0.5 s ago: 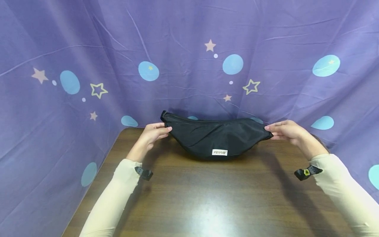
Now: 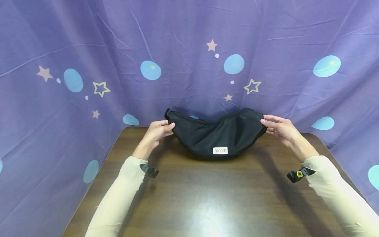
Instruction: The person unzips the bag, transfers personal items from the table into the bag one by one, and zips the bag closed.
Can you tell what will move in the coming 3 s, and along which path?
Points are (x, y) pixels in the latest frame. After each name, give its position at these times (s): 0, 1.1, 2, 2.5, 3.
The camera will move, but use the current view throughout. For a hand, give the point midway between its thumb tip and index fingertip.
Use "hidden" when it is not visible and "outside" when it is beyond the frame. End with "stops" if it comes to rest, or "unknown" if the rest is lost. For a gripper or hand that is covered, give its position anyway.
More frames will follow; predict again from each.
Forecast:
left hand: (171, 124) (166, 111) (164, 117) stops
right hand: (259, 120) (263, 122) (256, 129) (256, 129) unknown

